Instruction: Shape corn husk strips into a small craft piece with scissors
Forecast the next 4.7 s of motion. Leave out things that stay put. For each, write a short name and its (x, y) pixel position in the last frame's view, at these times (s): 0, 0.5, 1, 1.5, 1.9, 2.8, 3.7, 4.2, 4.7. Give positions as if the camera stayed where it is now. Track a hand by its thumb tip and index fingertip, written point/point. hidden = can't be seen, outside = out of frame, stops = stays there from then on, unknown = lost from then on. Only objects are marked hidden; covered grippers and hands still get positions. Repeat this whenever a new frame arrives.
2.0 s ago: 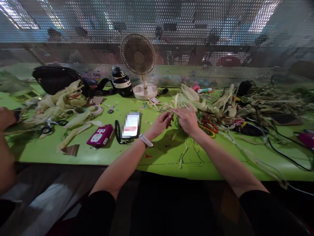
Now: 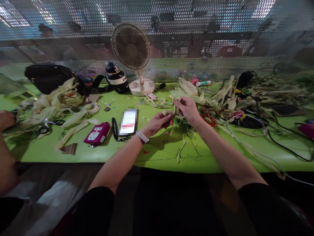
folded corn husk strip piece: (174, 110) (173, 105) (168, 102) (165, 101) (168, 100) (170, 105) (170, 104) (173, 107) (168, 105)
left hand: (174, 116)/(174, 117) (173, 113)/(172, 113) (170, 109)/(168, 111) (169, 107)/(165, 111) (165, 104)/(164, 107) (169, 107)/(165, 114) (169, 107)/(164, 114) (172, 111)/(167, 117) (161, 102)/(164, 112)
right hand: (171, 99)/(178, 105) (176, 95)/(178, 105) (170, 102)/(176, 112) (168, 105)/(172, 114) (169, 104)/(174, 114) (169, 112)/(173, 115) (168, 111)/(170, 110) (172, 114)/(172, 114) (170, 108)/(171, 109)

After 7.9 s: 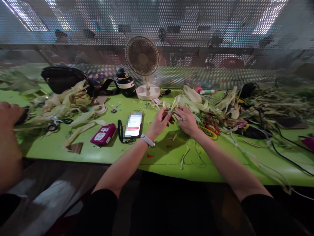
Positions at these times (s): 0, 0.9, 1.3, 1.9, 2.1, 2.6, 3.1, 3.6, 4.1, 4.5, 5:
folded corn husk strip piece: (173, 106) (168, 107) (175, 113) (175, 115) (176, 114) (174, 114) (166, 108) (164, 107) (172, 109) stops
left hand: (174, 113)/(171, 113) (173, 111)/(169, 115) (176, 115)/(174, 119) (180, 120)/(175, 124) (175, 114)/(175, 121) (178, 118)/(176, 121) (169, 111)/(169, 107) (169, 112)/(166, 111) (174, 119)/(173, 114) (172, 117)/(171, 111) (175, 116)/(172, 111)
right hand: (177, 115)/(172, 111) (171, 118)/(173, 123) (177, 108)/(180, 118) (177, 108)/(179, 113) (179, 104)/(180, 112) (179, 106)/(182, 113) (167, 115)/(170, 120) (169, 119)/(168, 117) (175, 111)/(175, 113) stops

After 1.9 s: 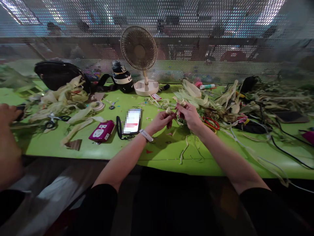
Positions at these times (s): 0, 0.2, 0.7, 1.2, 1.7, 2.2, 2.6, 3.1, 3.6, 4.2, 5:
folded corn husk strip piece: (174, 110) (175, 110) (173, 110) (164, 103) (162, 102) (171, 104) (172, 104) (173, 105) (169, 102) (170, 104) (170, 110)
left hand: (179, 115)/(174, 119) (173, 110)/(174, 116) (177, 114)/(175, 116) (168, 106)/(168, 102) (168, 108)/(165, 107) (172, 114)/(172, 109) (171, 113)/(170, 106) (173, 111)/(171, 106) (168, 105)/(164, 105) (172, 112)/(170, 110) (170, 111)/(170, 104)
right hand: (176, 103)/(178, 109) (177, 99)/(179, 107) (178, 101)/(181, 108) (166, 110)/(168, 116) (168, 114)/(167, 113) (174, 106)/(174, 108) (174, 104)/(177, 109) (174, 104)/(176, 108) (171, 109)/(171, 104) (172, 111)/(170, 111) (180, 100)/(177, 108)

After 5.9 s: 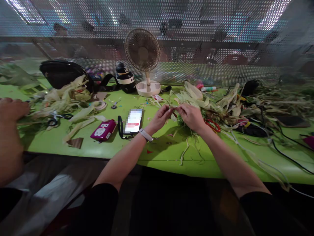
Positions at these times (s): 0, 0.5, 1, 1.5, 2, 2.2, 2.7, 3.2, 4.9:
left hand: (174, 109)/(172, 112) (170, 107)/(170, 106) (168, 106)/(169, 108) (168, 106)/(170, 108) (170, 109)/(171, 108) (169, 108)/(171, 107) (171, 109)/(170, 108) (171, 109)/(170, 105) (175, 110)/(173, 115)
right hand: (175, 108)/(177, 113) (177, 107)/(176, 114) (170, 114)/(169, 117) (178, 105)/(175, 106) (176, 111)/(174, 111) (174, 112)/(173, 112) (173, 112)/(172, 112) (177, 106)/(177, 113) (179, 103)/(178, 111)

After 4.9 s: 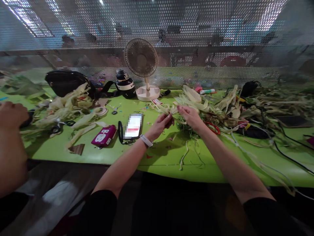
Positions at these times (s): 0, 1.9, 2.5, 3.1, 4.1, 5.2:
folded corn husk strip piece: (172, 110) (174, 111) (176, 112) (173, 112) (177, 117) (173, 115)

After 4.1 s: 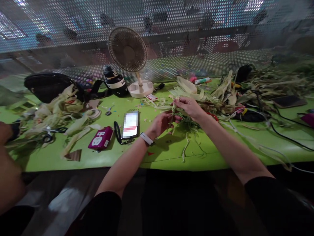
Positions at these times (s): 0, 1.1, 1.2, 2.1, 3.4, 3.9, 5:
folded corn husk strip piece: (174, 110) (169, 109) (169, 108) (173, 114) (170, 113) (168, 109) (165, 107)
left hand: (171, 113)/(174, 115) (172, 111)/(173, 115) (172, 111)/(173, 115) (179, 116)/(175, 123) (172, 111)/(174, 118) (168, 109)/(169, 111) (166, 107)/(166, 111)
right hand: (174, 101)/(173, 107) (169, 104)/(178, 111) (169, 104)/(179, 111) (170, 111)/(169, 110) (169, 102)/(177, 111) (168, 104)/(179, 109) (165, 108)/(169, 113)

